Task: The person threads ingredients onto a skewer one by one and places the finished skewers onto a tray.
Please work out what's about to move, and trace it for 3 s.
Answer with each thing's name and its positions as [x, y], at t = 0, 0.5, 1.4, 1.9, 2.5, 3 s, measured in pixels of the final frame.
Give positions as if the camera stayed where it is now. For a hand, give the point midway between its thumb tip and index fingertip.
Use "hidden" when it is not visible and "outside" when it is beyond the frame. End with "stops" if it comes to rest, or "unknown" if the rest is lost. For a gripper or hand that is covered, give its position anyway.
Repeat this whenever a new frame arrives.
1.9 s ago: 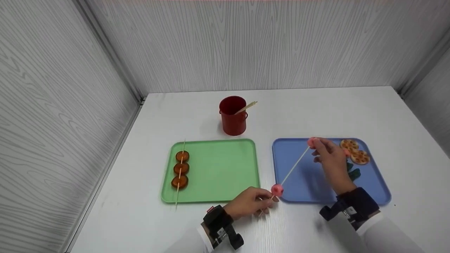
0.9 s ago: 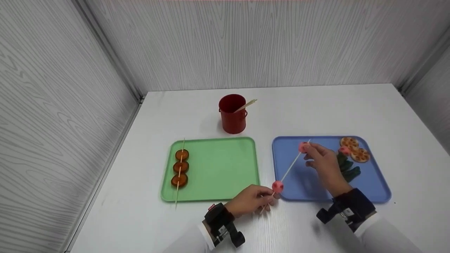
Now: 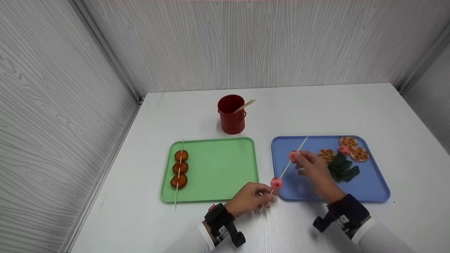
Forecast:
pink meatball: [294, 156] [295, 158] [281, 165] stops
right hand: [290, 150] [290, 152] [278, 159] [276, 161] [276, 162] [293, 151]

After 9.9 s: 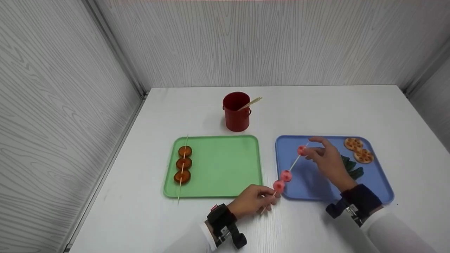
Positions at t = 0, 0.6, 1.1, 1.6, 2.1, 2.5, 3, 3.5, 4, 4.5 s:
wooden skewer: [285, 177] [285, 177] [285, 178] [284, 179] [284, 177] [266, 163] [232, 156] [215, 162] [203, 170] [199, 173]
pink meatball: [279, 186] [278, 185] [279, 185] [278, 186] [277, 183] [258, 171] [228, 162] [211, 166] [201, 171] [198, 173]
pink meatball: [286, 176] [285, 175] [285, 174] [283, 174] [283, 173] [263, 160] [229, 151] [211, 156] [201, 162] [200, 164]
pink meatball: [302, 150] [295, 156] [291, 160] [288, 164] [288, 162] [266, 148] [230, 140] [212, 147] [202, 153] [200, 155]
left hand: [274, 195] [273, 194] [274, 194] [274, 195] [272, 193] [256, 181] [228, 172] [212, 175] [200, 179] [196, 181]
right hand: [304, 140] [296, 144] [288, 153] [285, 157] [286, 155] [287, 160] [286, 184] [287, 194] stops

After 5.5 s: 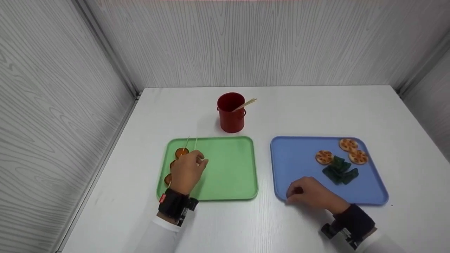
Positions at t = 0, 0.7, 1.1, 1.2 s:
left hand: [204, 157] [232, 125] [239, 112] [239, 109]
right hand: [283, 196] [279, 185] [270, 174] [267, 170]

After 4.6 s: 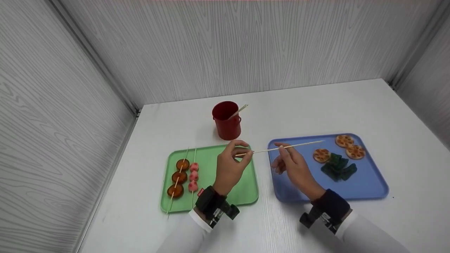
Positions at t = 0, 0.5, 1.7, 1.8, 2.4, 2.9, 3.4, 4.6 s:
wooden skewer: [280, 148] [285, 151] [279, 164] [279, 164] [279, 166] [279, 172] [280, 172] [283, 174]
green pepper piece: [342, 163] [342, 163] [342, 163] [342, 163] [342, 163] [338, 161] [334, 160] [324, 148]
left hand: [248, 145] [260, 167] [275, 186] [275, 187] [273, 189] [273, 192] [272, 194] [273, 197]
right hand: [274, 142] [275, 144] [269, 160] [269, 161] [279, 156] [315, 145] [330, 159] [325, 146]

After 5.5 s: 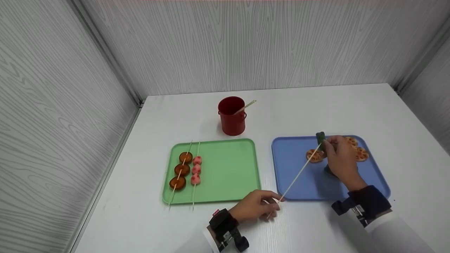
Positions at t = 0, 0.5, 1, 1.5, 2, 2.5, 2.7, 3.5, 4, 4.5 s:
wooden skewer: [296, 178] [296, 177] [294, 179] [292, 180] [290, 177] [285, 172] [282, 172] [278, 168] stops
green pepper piece: [321, 140] [320, 140] [315, 144] [310, 147] [302, 153] [289, 163] [283, 168] [274, 175] stops
left hand: [278, 201] [278, 201] [278, 201] [277, 200] [277, 197] [277, 192] [276, 191] [272, 185] stops
right hand: [321, 139] [322, 138] [319, 138] [315, 141] [306, 148] [292, 158] [286, 162] [276, 170] [276, 171] [296, 158]

